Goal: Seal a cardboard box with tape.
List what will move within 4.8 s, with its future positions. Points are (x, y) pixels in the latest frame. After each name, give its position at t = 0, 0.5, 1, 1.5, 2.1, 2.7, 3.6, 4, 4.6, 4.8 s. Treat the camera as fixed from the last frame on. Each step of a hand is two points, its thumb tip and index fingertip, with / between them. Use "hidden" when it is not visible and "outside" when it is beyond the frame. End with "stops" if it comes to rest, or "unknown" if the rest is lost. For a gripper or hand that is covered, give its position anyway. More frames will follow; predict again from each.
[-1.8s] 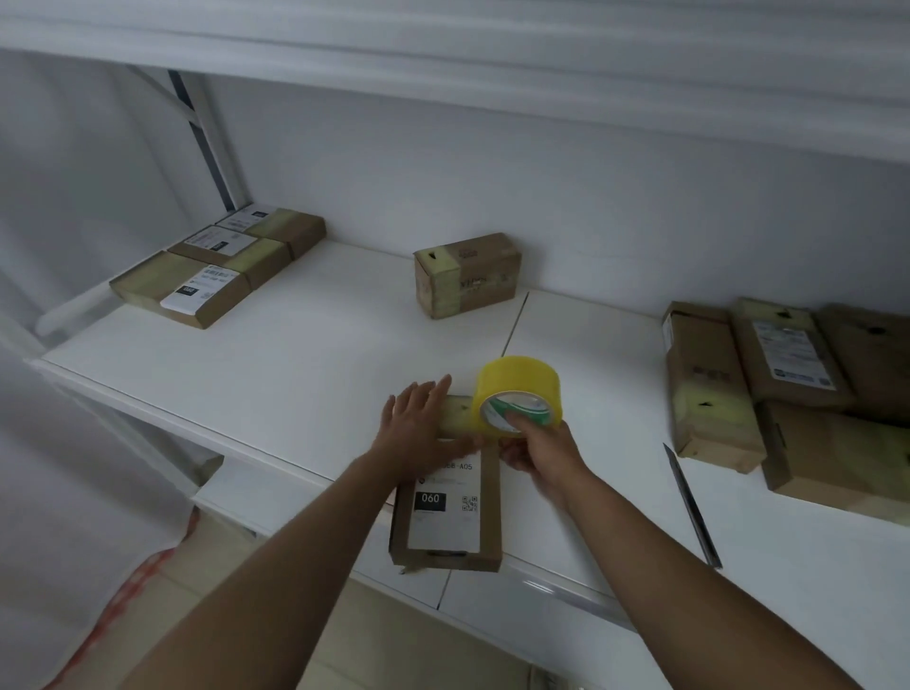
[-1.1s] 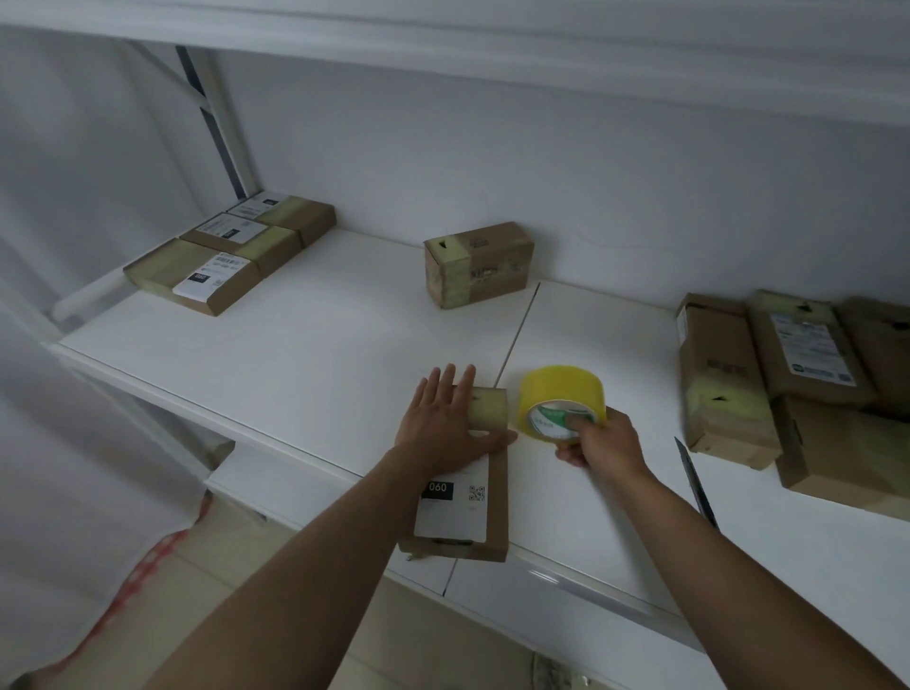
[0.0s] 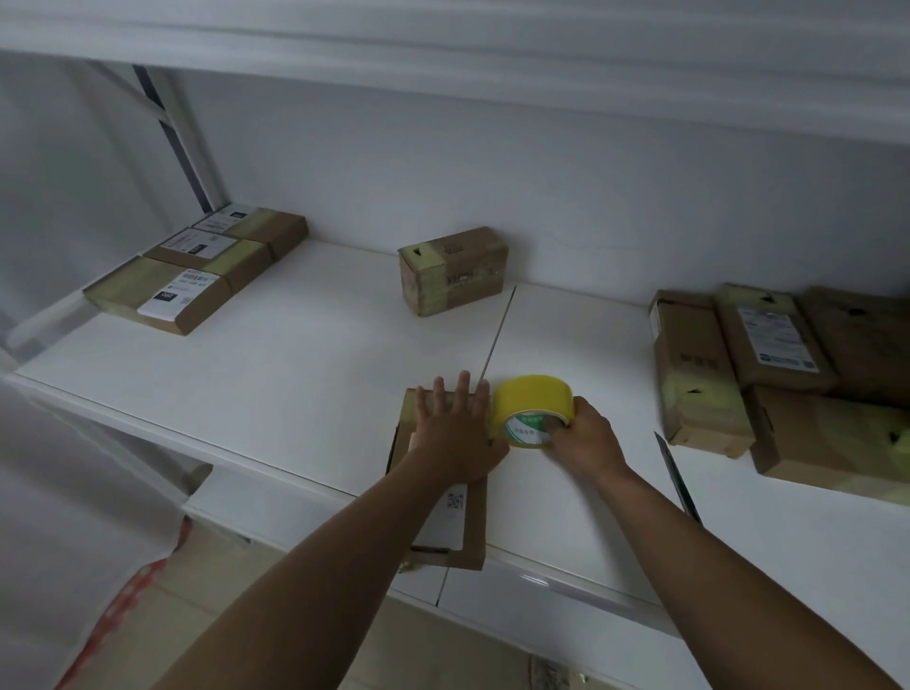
flat cardboard box with white labels: (449, 491) (443, 486) (476, 471) (470, 475) (445, 482) (438, 478) (450, 483) stops
yellow tape roll: (532, 411) (527, 409) (485, 348) (487, 350) (564, 407) (550, 411) (619, 456) (617, 456) (605, 456) (605, 456)
left hand: (503, 436)/(481, 376) (494, 434)/(483, 392) (493, 400)/(478, 367) (500, 410)/(483, 365) (490, 407)/(481, 369) (462, 370)/(456, 375) (466, 371)/(458, 376) (449, 380)/(447, 381) (462, 377)/(458, 381) (472, 378)/(465, 382)
right hand: (549, 421)/(558, 418) (546, 420)/(549, 416) (490, 374)/(496, 361) (498, 372)/(504, 358) (574, 412)/(590, 413) (565, 423)/(585, 418) (633, 464)/(630, 404) (628, 459)/(627, 401) (669, 487)/(680, 428) (675, 489)/(674, 436)

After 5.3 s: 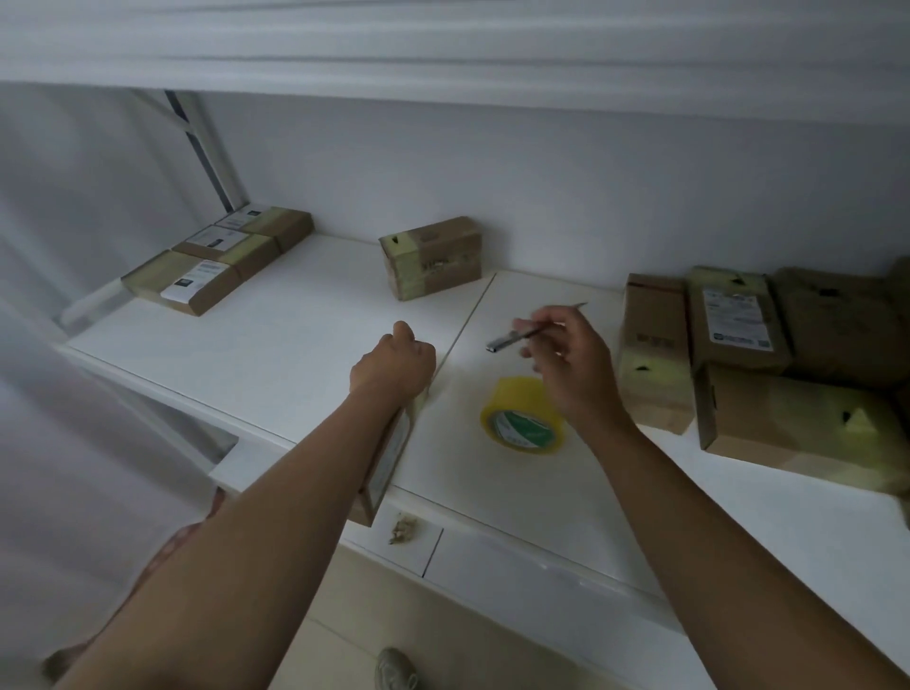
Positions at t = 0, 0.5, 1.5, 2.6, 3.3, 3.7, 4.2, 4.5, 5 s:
flat cardboard box with white labels: (390, 444) (386, 434) (385, 437) (384, 436) (385, 436) (387, 437) (387, 439) (370, 436) (408, 464)
slim metal utility knife: (533, 330) (501, 300) (480, 331) (488, 325) (500, 317) (589, 364) (593, 451) (602, 461) (599, 452)
left hand: (413, 346)/(408, 347) (397, 345)/(395, 331) (402, 339)/(403, 343) (398, 338)/(399, 343) (426, 349)/(402, 340) (431, 357)/(404, 343) (429, 355)/(393, 324) (405, 355)/(368, 325) (344, 337)/(384, 357)
right hand: (528, 333)/(530, 325) (499, 292)/(485, 303) (471, 331)/(461, 340) (475, 321)/(461, 321) (485, 312)/(483, 320) (572, 355)/(578, 358) (614, 475)/(586, 440) (610, 416)/(593, 404) (413, 345)/(420, 339)

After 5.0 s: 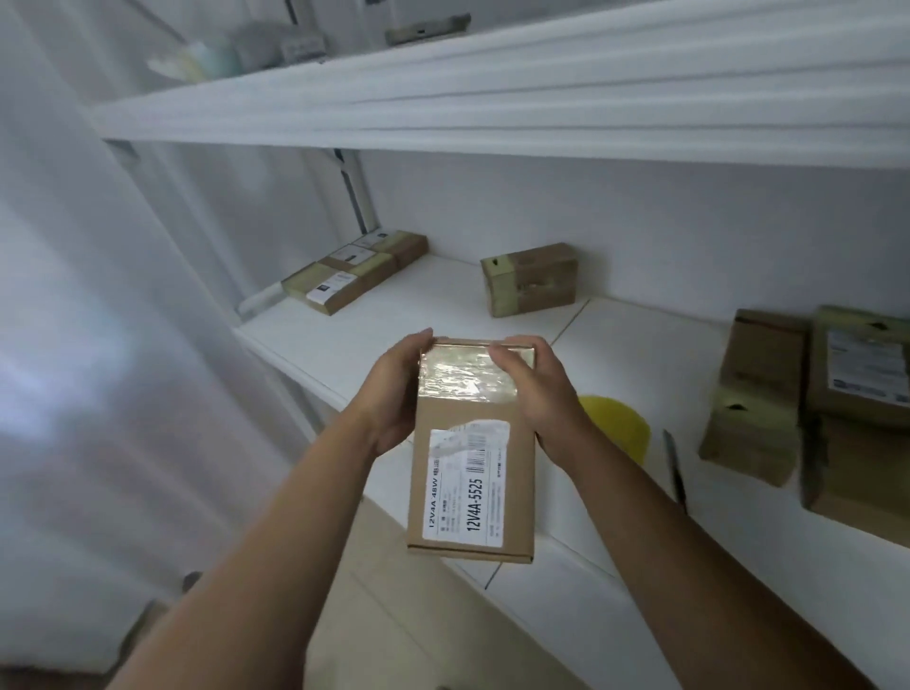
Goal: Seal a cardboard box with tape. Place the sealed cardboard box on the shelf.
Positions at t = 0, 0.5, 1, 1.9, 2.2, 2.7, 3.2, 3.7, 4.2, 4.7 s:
flat cardboard box with white labels: (473, 448) (433, 448) (338, 445) (321, 396) (331, 377) (309, 376) (307, 349) (333, 341) (326, 334) (323, 330)
left hand: (434, 333)/(465, 354) (366, 320)/(396, 367) (231, 303)/(278, 340) (238, 297)/(256, 290) (251, 274)/(267, 296) (276, 264)/(295, 289) (267, 281)/(274, 300) (271, 326)/(292, 316) (260, 316)/(292, 295) (283, 304)/(295, 291)
right hand: (490, 346)/(498, 343) (422, 357)/(442, 347) (331, 316)/(300, 339) (287, 256)/(282, 293) (283, 257)/(296, 288) (270, 279)/(287, 298) (283, 283)/(293, 300) (322, 309)/(330, 334) (308, 308)/(317, 325) (297, 307)/(292, 327)

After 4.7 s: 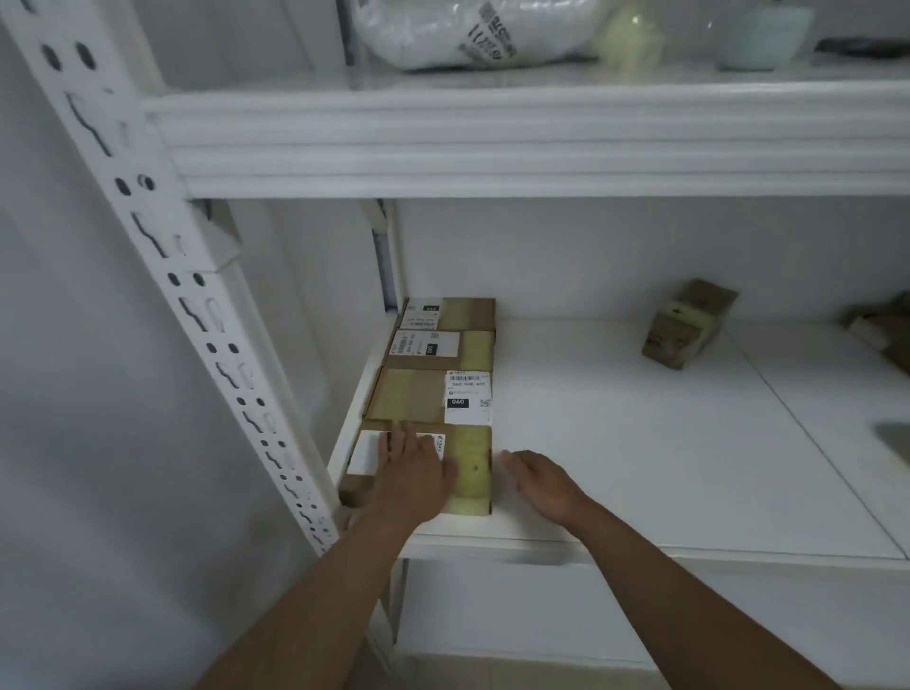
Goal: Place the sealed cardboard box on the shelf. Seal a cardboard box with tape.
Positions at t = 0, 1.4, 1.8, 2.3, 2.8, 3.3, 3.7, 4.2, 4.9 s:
flat cardboard box with white labels: (422, 467) hidden hidden hidden (368, 468) stops
plain cardboard box with yellowish tape patch: hidden outside outside outside outside outside (907, 431) (830, 496) (798, 463)
left hand: (453, 454)/(426, 426) outside outside outside outside outside (882, 392)/(819, 386) (829, 480)/(778, 442) (782, 457)/(736, 461)
right hand: (505, 451)/(515, 485) outside outside outside outside outside outside (897, 481)/(864, 493) (898, 493)/(833, 468)

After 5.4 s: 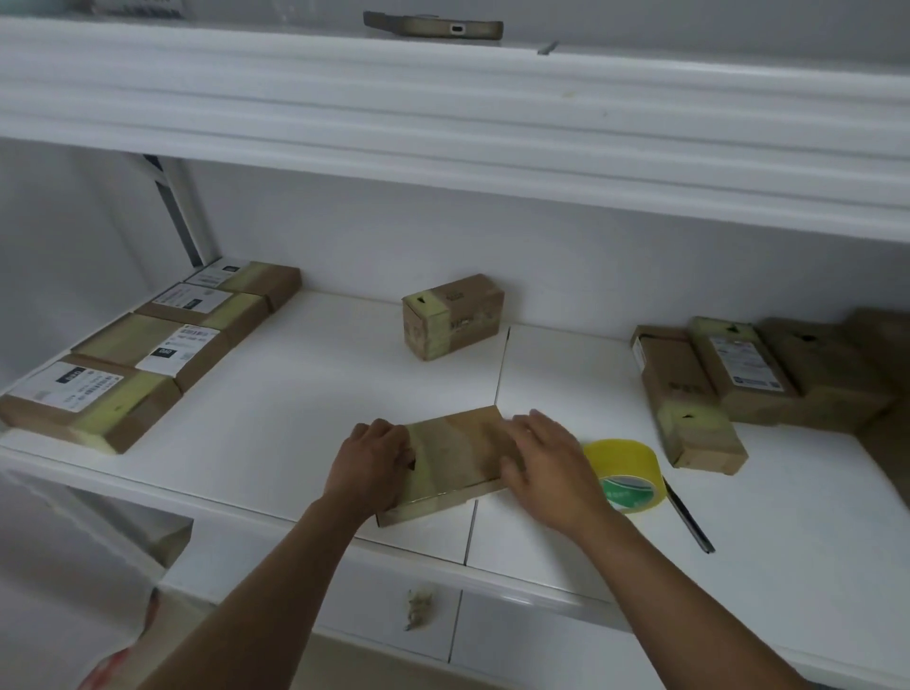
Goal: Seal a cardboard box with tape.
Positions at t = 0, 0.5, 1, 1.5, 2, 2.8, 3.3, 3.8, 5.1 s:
yellow tape roll: (623, 477) (606, 481) (584, 473) (577, 468) (591, 474) (612, 463) (582, 469) (536, 461) (538, 477)
left hand: (404, 454)/(393, 461) (411, 462)/(399, 432) (425, 463)/(390, 439) (513, 456)/(520, 424) (527, 476)/(529, 486) (526, 466)/(542, 460) (489, 461)/(487, 456) (430, 446)/(424, 442) (382, 404)/(394, 413)
right hand: (510, 462)/(504, 426) (588, 448)/(614, 468) (573, 448)/(600, 461) (568, 455)/(593, 464) (583, 479)/(593, 479) (608, 455)/(626, 463) (575, 442)/(593, 462) (520, 416)/(535, 432) (514, 473)/(502, 426)

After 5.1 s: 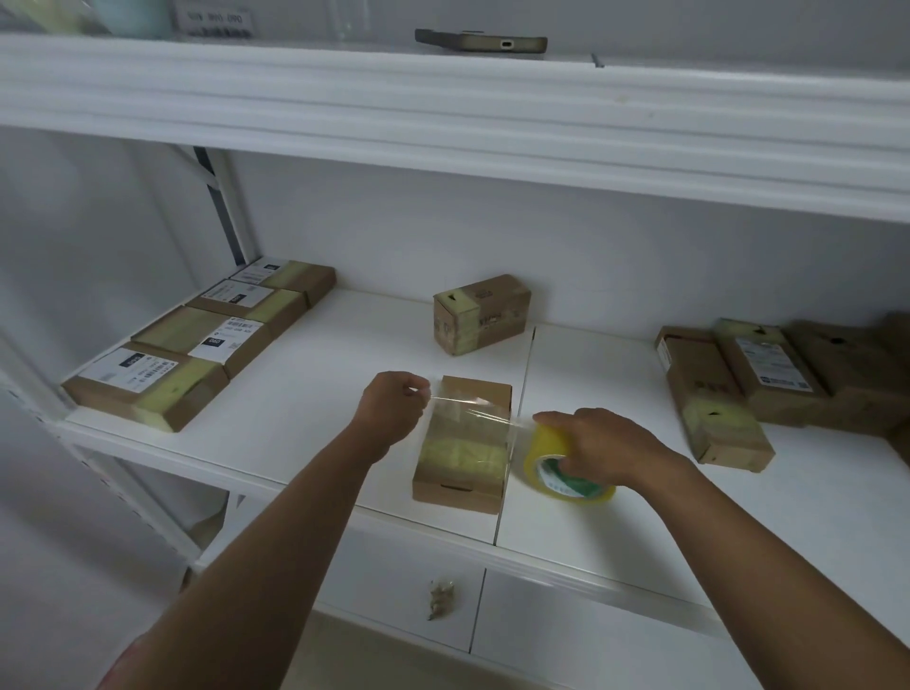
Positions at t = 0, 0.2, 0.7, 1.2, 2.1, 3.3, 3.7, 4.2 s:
yellow tape roll: (567, 461) (558, 442) (563, 454) (580, 452) (595, 473) stops
left hand: (420, 390)/(431, 398) (414, 387)/(421, 398) (414, 390)/(415, 402) (410, 393)/(407, 402) (420, 432)/(415, 440) (426, 439)/(405, 441) (430, 447)/(443, 401) (515, 444)/(485, 410)
right hand: (544, 458)/(532, 414) (543, 450)/(543, 394) (569, 444)/(535, 418) (582, 446)/(534, 412) (587, 461)/(545, 445) (587, 468)/(544, 448) (588, 469)/(545, 453) (594, 472)/(548, 452)

